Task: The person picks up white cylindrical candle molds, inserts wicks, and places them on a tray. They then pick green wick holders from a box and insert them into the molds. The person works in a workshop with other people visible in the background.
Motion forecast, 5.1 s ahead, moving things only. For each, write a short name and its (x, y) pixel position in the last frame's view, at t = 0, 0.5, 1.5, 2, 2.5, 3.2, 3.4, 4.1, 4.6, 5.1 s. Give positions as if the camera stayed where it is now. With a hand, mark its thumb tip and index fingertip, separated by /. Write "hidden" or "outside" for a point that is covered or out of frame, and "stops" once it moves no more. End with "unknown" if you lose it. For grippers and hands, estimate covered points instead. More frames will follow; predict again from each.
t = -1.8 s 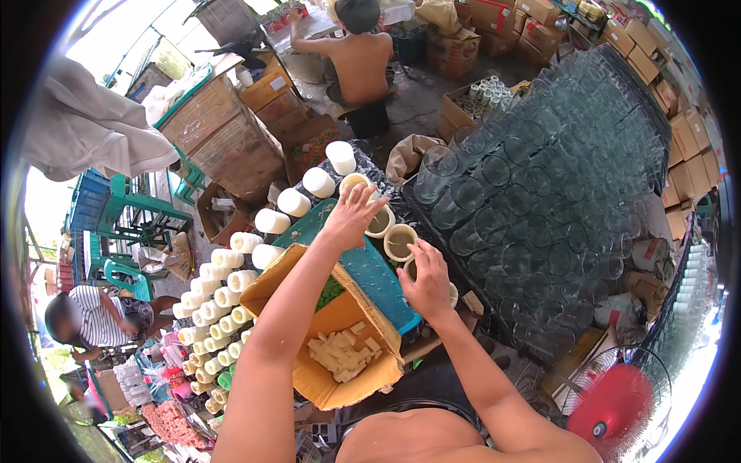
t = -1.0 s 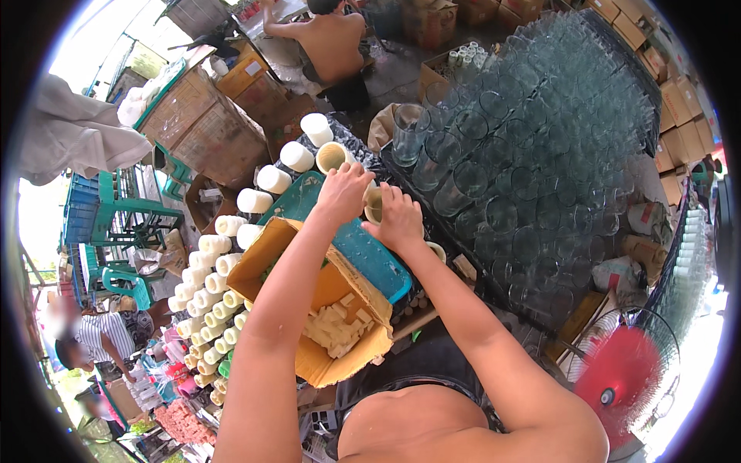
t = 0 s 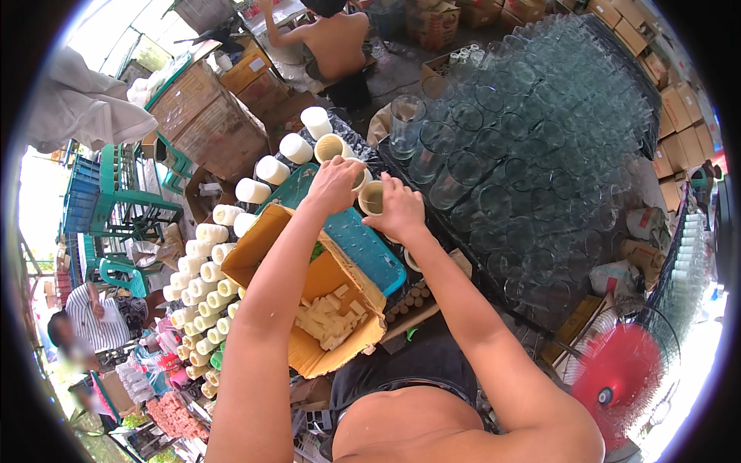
left hand: (357, 190)/(363, 168) (345, 187)/(354, 178) (390, 253)/(399, 219) (306, 285)/(313, 253) (286, 419)/(283, 414) (260, 431)/(259, 427) (254, 429)/(254, 424) (253, 420)/(253, 413) (251, 413)/(251, 405) (250, 411)/(252, 404)
right hand: (368, 220)/(387, 174) (369, 215)/(378, 181) (408, 303)/(408, 236) (312, 374)/(297, 294) (293, 358)/(284, 339) (331, 336)/(344, 329) (311, 320)/(329, 318) (318, 311)/(330, 308) (322, 318)/(331, 313) (296, 274)/(304, 261)

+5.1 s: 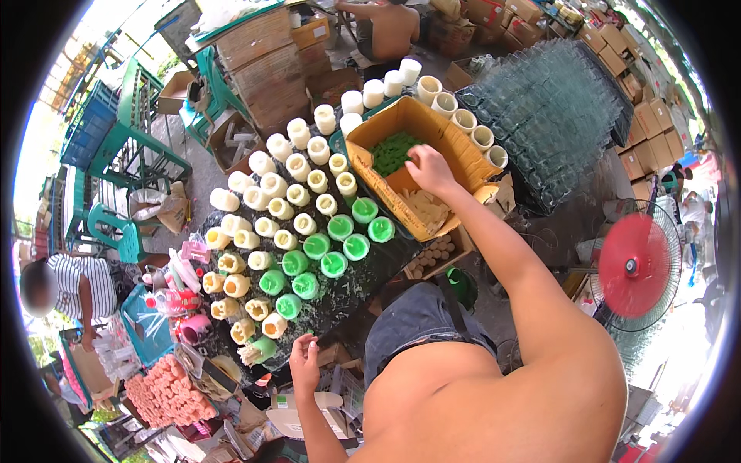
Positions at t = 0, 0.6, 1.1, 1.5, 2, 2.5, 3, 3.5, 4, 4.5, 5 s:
handful of green wax pieces: hidden hidden hidden (394, 169) (396, 160) (400, 151) (396, 158) (396, 157) (399, 157) (396, 154) (419, 136)
left hand: (313, 343)/(312, 336) (344, 282)/(341, 275) (349, 232)/(345, 228) (357, 222)/(355, 217) (397, 164)/(392, 160) (404, 157)/(394, 160) (390, 153)/(391, 162) (377, 155)/(379, 160) (385, 151)/(386, 155) (403, 146)/(399, 131) (398, 106)/(397, 94)
right hand: (406, 164)/(412, 156) (370, 189)/(384, 145) (382, 186)/(371, 160) (384, 159)/(378, 151) (393, 136)/(385, 138) (406, 134)/(396, 141) (406, 138)/(393, 143) (395, 141)/(387, 140) (404, 139)/(397, 141) (396, 138)/(392, 138) (422, 117)/(412, 118)

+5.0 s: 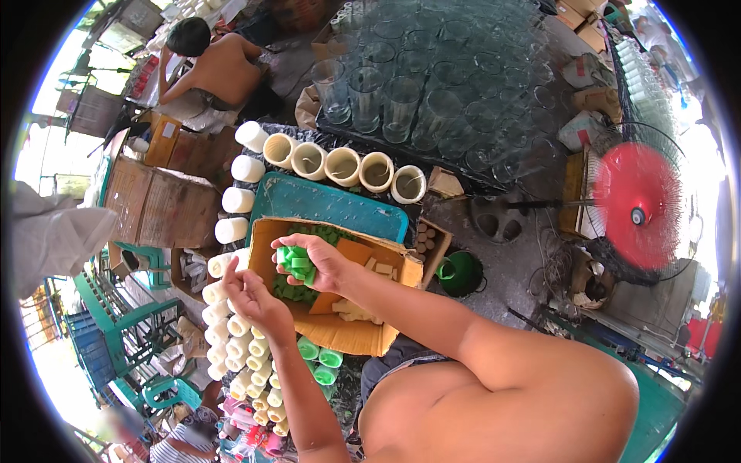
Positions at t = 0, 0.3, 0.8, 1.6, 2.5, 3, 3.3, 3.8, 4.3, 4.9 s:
handful of green wax pieces: (296, 263) (379, 198) (435, 173) (419, 174) (413, 169) (417, 169) (409, 173) (428, 165) (419, 171) (414, 155)
left hand: (248, 273)/(237, 257) (330, 211)/(335, 202) (413, 174)/(410, 173) (398, 182)/(391, 185) (403, 192)/(399, 192) (405, 188)/(400, 187) (402, 193)/(397, 193) (406, 188)/(402, 188) (354, 168)/(347, 162) (379, 164)/(375, 165)
right hand: (283, 239)/(275, 244) (374, 162)/(361, 168) (447, 151)/(437, 148) (429, 154)/(422, 152) (424, 150)/(416, 149) (428, 148)/(419, 146) (418, 149)/(410, 147) (440, 145)/(432, 140) (428, 148)/(424, 148) (421, 136)/(413, 134)

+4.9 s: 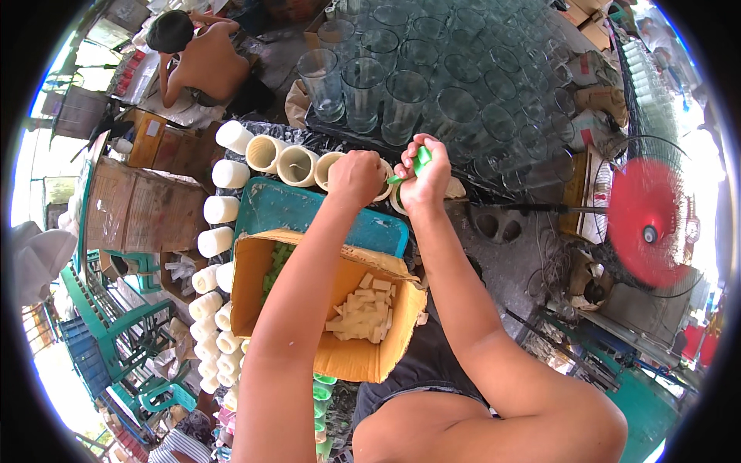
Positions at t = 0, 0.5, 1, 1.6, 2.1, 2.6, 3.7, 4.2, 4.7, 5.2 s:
handful of green wax pieces: (418, 162) (419, 163) (419, 163) (385, 172) (376, 181) stops
handful of green wax pieces: hidden hidden hidden hidden hidden hidden (298, 271) (299, 268) (292, 278) (349, 152)
left hand: (377, 169)/(373, 170) (380, 175)/(381, 172) (380, 175)/(380, 172) (367, 178)/(364, 174) (371, 177)/(367, 173) (258, 350)/(258, 344) (284, 380)/(284, 375) (283, 370)/(284, 364) (279, 354)/(281, 348) (323, 195)/(314, 188)
right hand: (427, 141)/(418, 138) (429, 141)/(420, 139) (428, 140)/(418, 137) (395, 141)/(381, 144) (404, 141)/(388, 142) (297, 302)/(288, 281) (278, 279)/(278, 275) (276, 260)/(273, 268) (271, 266)/(274, 274) (344, 123)/(336, 124)

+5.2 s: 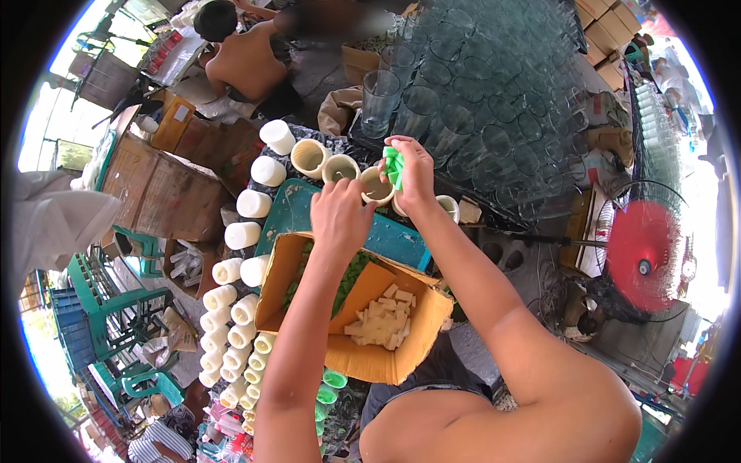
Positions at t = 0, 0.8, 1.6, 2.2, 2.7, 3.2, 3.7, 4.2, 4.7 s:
handful of green wax pieces: (394, 168) (379, 172) (379, 184) stops
left hand: (367, 204)/(358, 196) (365, 191)/(358, 167) (366, 180)/(355, 158) (356, 181)/(348, 168) (363, 179)/(353, 163) (260, 260)/(252, 248) (307, 333)/(276, 328) (310, 341)/(277, 326) (310, 343)/(279, 320)
right hand: (395, 141)/(386, 141) (380, 151)/(375, 151) (380, 163)/(371, 161) (383, 160)/(374, 153) (359, 160)/(367, 167) (307, 269)/(306, 265) (293, 308)/(301, 265) (284, 303)/(296, 268) (286, 304)/(291, 278)

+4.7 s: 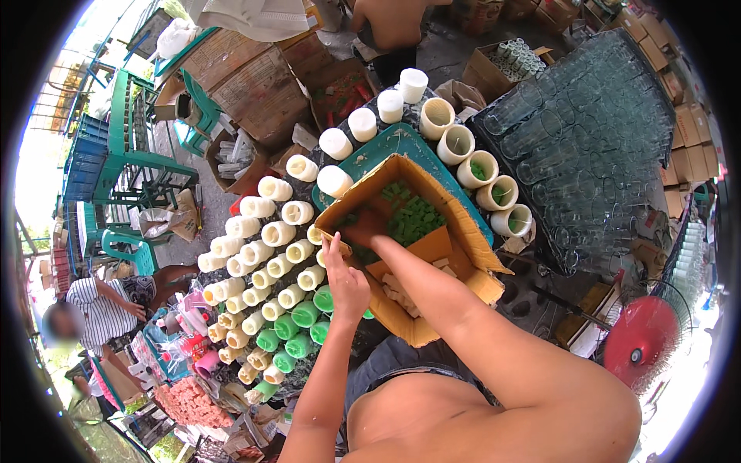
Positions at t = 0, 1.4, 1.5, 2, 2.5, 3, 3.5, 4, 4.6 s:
handful of green wax pieces: hidden (357, 242) (362, 237) (356, 225) (359, 223) (465, 148) (464, 134) (463, 134) (455, 145)
left hand: (350, 271)/(336, 233) (347, 274)/(333, 236) (346, 273)/(333, 235) (344, 273)/(331, 234) (345, 269)/(331, 235) (430, 168)/(429, 156) (449, 139)/(444, 137) (449, 143)/(448, 124) (444, 140)/(442, 120)
right hand: (333, 229)/(348, 209) (342, 224)/(342, 214) (350, 220)/(342, 220) (356, 201)/(339, 206) (351, 203)/(344, 209) (473, 121)/(459, 124) (482, 112)/(471, 113) (477, 114)/(465, 114) (477, 116)/(466, 122)

